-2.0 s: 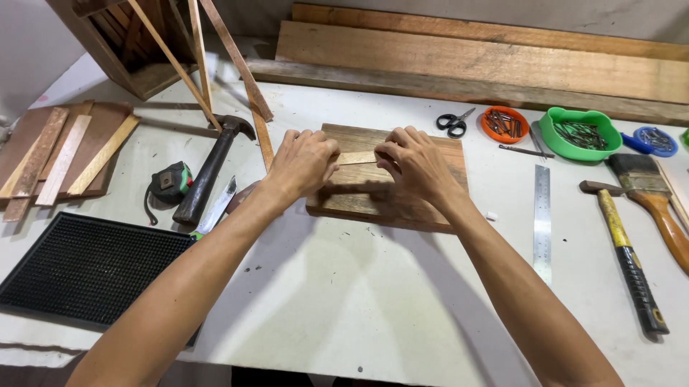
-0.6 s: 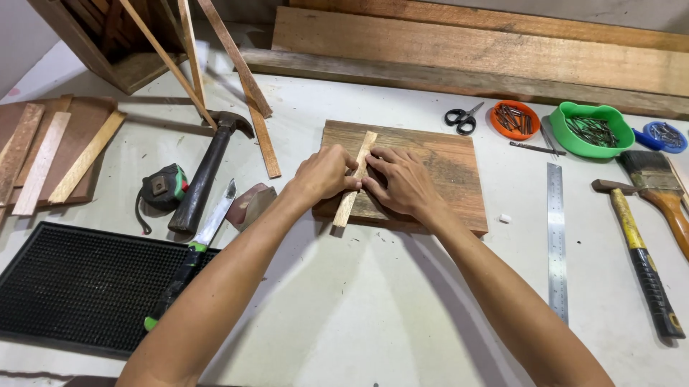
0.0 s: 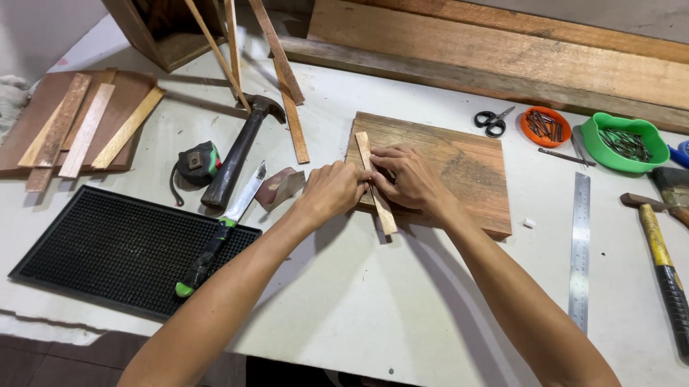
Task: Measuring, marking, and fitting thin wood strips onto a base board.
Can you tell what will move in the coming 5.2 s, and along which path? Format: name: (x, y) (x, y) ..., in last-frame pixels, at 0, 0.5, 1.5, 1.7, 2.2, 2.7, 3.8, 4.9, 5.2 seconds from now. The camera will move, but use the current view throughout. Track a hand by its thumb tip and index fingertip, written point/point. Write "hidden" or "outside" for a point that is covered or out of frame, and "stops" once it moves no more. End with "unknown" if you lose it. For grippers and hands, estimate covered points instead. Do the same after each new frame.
short pale wood strip: (376, 183) (364, 177) (395, 179) (405, 179) (405, 179) (405, 179) (399, 169) (404, 178) (405, 176)
knife with green and black handle: (224, 227) (224, 227) (224, 227) (224, 227) (249, 207) (313, 182) (334, 176) (339, 182) (338, 182)
left hand: (368, 189)/(371, 181) (344, 185)/(346, 174) (319, 172)/(314, 163) (277, 175)/(272, 165) (243, 228)/(231, 212) (307, 204)/(301, 196) (329, 186)/(322, 157) (336, 188)/(333, 160) (334, 191)/(332, 163)
right hand: (377, 175)/(373, 157) (359, 177)/(363, 167) (363, 176)/(362, 155) (317, 178)/(309, 159) (276, 214)/(246, 202) (350, 193)/(342, 175) (347, 150)/(346, 143) (357, 162)/(359, 159) (356, 162)/(359, 158)

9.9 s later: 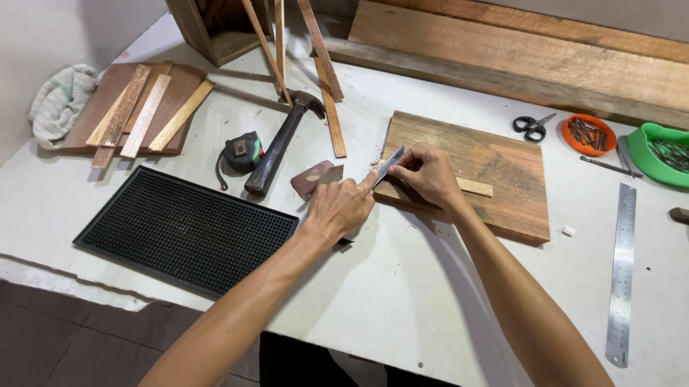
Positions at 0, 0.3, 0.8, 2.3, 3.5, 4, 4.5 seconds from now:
knife with green and black handle: (370, 187) (370, 181) (369, 185) (370, 183) (277, 189) (277, 204) (274, 203)
left hand: (368, 193)/(373, 169) (364, 188)/(373, 163) (362, 190)/(370, 167) (364, 188)/(372, 165) (274, 201)/(266, 192) (270, 213)/(262, 207) (268, 211)/(261, 209)
right hand: (390, 170)/(401, 167) (391, 166)/(401, 169) (388, 171)/(397, 170) (389, 169)/(397, 167) (312, 199)/(296, 162) (283, 213)/(282, 180) (283, 220)/(281, 183)

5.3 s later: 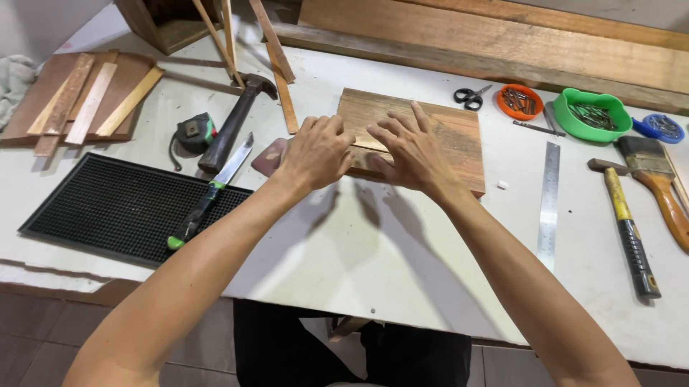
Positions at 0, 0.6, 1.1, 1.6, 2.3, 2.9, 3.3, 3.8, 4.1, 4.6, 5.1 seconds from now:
short pale wood strip: (390, 148) (379, 150) (376, 145) (416, 131) (405, 136) (407, 140) (406, 141) (397, 138) stops
folded reddish sandpaper piece: (270, 157) (270, 157) (270, 157) (270, 157) (270, 157) (270, 157) (270, 157) (270, 157) (270, 157) (270, 157) (280, 136)
left hand: (350, 154)/(345, 144) (360, 138)/(357, 140) (360, 137)/(356, 138) (417, 132)/(415, 120) (407, 137)/(405, 126) (405, 143)/(400, 131) (406, 167)/(399, 140) (405, 165)/(404, 147) (342, 143)/(338, 117) (253, 140)/(244, 124) (269, 157)/(256, 121)
right hand: (373, 159)/(370, 127) (399, 149)/(404, 144) (392, 149)/(401, 146) (435, 156)/(440, 153) (415, 171)/(421, 123) (406, 178)/(413, 131) (404, 184)/(413, 130) (405, 179)/(411, 131) (356, 163)/(352, 110) (286, 149)/(262, 118) (293, 138)/(281, 124)

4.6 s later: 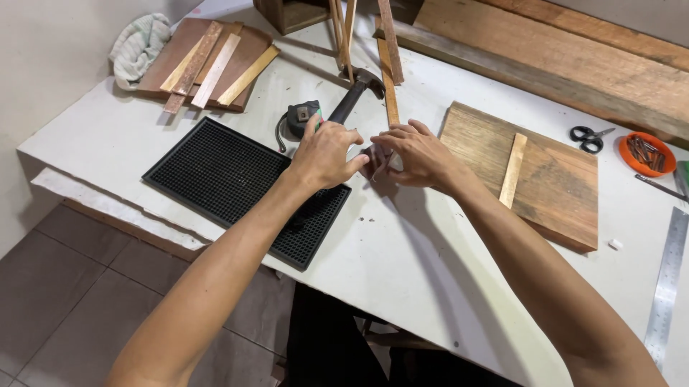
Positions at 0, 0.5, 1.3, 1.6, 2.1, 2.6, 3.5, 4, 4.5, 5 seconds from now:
short pale wood strip: (512, 172) (512, 172) (512, 172) (523, 202) (519, 195) (521, 199) (525, 196) (523, 202) (534, 204) (526, 196)
folded reddish sandpaper piece: (379, 161) (389, 161) (497, 211) (511, 200) (512, 183) (505, 198) (522, 150) (514, 192) (501, 222) (509, 195)
left hand: (365, 161)/(358, 143) (380, 185)/(375, 145) (492, 203)/(494, 199) (522, 212)/(506, 197) (522, 185)/(512, 175) (518, 207)/(503, 203) (530, 153)/(519, 150) (512, 197)/(505, 196) (494, 221)/(506, 211) (502, 192)/(502, 186)
right hand: (389, 175)/(374, 139) (402, 167)/(394, 150) (522, 244)/(535, 201) (509, 232)/(527, 183) (499, 234)/(539, 167) (502, 234)/(528, 176) (503, 235)/(546, 169) (514, 223)/(544, 173) (520, 245)/(519, 219) (517, 213)/(523, 188)

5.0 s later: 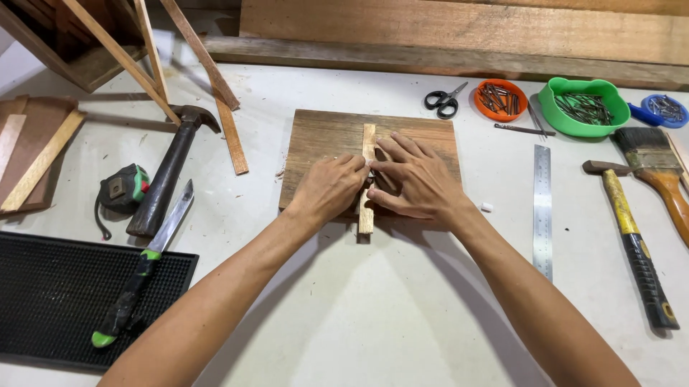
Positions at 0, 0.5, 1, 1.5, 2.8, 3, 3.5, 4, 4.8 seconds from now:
short pale wood strip: (367, 178) (366, 176) (370, 178) (366, 175) (369, 181) (367, 182) (364, 180) (367, 177) (367, 163)
folded reddish sandpaper piece: (368, 175) (365, 150) (372, 209) (373, 166) (372, 211) (372, 208) (370, 148) (373, 164) (371, 199)
left hand: (357, 176)/(357, 168) (353, 151)/(356, 146) (364, 210)/(364, 197) (361, 172)/(363, 164) (366, 212)/(374, 204) (364, 205)/(367, 201) (361, 142)/(368, 143) (363, 159)/(367, 157) (363, 194)/(360, 195)
right hand: (369, 196)/(374, 165) (363, 200)/(373, 141) (372, 248)/(383, 195) (365, 206)/(378, 153) (374, 263)/(380, 198) (369, 257)/(376, 194) (363, 194)/(377, 135) (368, 199)/(374, 156) (367, 240)/(374, 186)

